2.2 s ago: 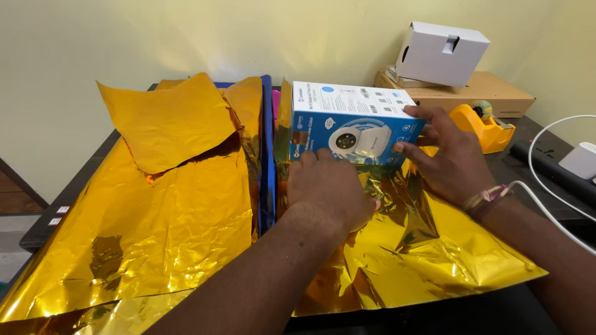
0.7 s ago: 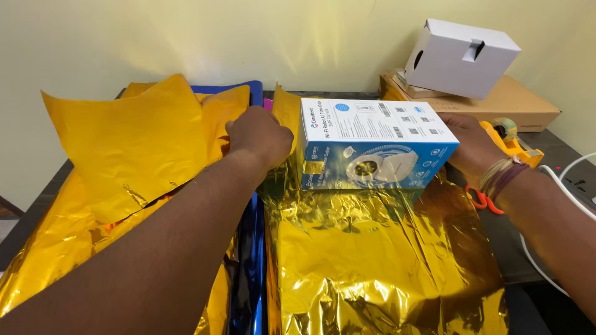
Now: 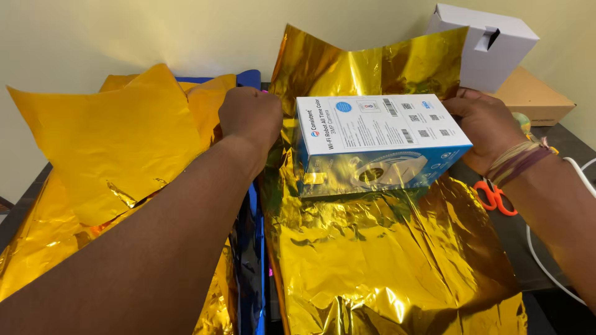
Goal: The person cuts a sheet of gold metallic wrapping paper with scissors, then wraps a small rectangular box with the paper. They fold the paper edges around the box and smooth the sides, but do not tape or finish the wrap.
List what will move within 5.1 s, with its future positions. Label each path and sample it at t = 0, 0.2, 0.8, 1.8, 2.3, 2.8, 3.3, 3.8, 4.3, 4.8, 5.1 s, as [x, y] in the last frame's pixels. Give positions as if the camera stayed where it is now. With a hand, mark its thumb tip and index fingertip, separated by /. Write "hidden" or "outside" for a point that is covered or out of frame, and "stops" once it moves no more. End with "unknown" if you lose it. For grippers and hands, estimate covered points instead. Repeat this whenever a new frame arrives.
blue and white camera box: [377, 144] [377, 144] [379, 149] [372, 148] [388, 152] [400, 147] [397, 143] [389, 137] [394, 144] stops
gold metallic wrapping sheet: [386, 223] [386, 224] [390, 229] [378, 227] [395, 231] [398, 227] [386, 226] stops
left hand: [266, 103]/[266, 111] [265, 105]/[268, 106] [314, 98]/[316, 96] [311, 90]/[305, 83] [301, 84]/[289, 74] [288, 71]/[286, 81] [361, 141]/[333, 115] [346, 132]/[341, 71] [355, 132]/[334, 111] [356, 129]/[349, 109] [357, 130]/[354, 119]
right hand: [437, 96]/[440, 98] [448, 104]/[441, 98] [432, 95]/[420, 102] [418, 119]/[463, 47] [440, 114]/[494, 41] [462, 113]/[465, 94] [458, 108]/[467, 99] [458, 106]/[465, 94] [474, 116]/[484, 105] [480, 136]/[482, 129] [520, 110]/[513, 97]

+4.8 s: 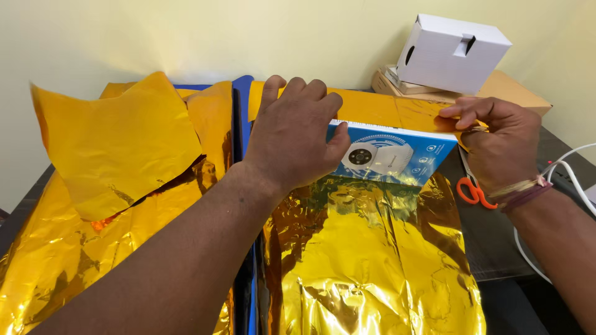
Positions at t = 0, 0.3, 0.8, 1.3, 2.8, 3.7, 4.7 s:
blue and white camera box: [377, 144] [378, 141] [376, 138] [370, 131] [359, 135] [362, 134] [362, 141]
left hand: [342, 127]/[336, 109] [344, 128]/[341, 119] [352, 134]/[343, 116] [351, 137]/[349, 108] [333, 103]/[333, 112] [333, 91]/[340, 93] [337, 126]/[328, 118]
right hand: [459, 133]/[459, 126] [492, 107]/[484, 95] [416, 144]/[429, 123] [419, 137]/[427, 136] [444, 131]/[444, 139] [423, 87]/[424, 87] [426, 117]/[423, 107]

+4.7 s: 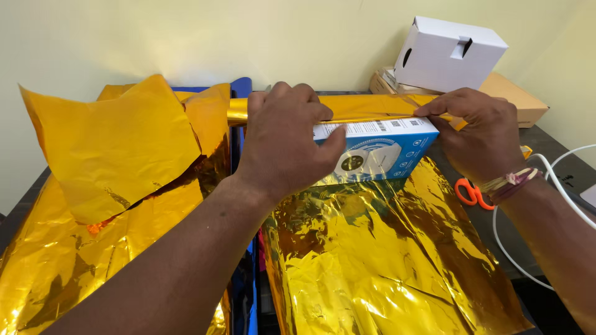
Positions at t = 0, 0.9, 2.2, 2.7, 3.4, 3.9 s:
blue and white camera box: [361, 144] [362, 152] [368, 155] [368, 156] [366, 154] [366, 151]
gold metallic wrapping sheet: [372, 216] [370, 230] [367, 232] stops
left hand: [336, 130]/[328, 121] [335, 148]/[322, 139] [301, 150]/[328, 129] [303, 145]/[321, 134] stops
right hand: [425, 121]/[422, 110] [415, 151]/[430, 125] [414, 160]/[411, 134] [414, 159]/[412, 136] [412, 155]/[409, 128] [482, 162]/[513, 128]

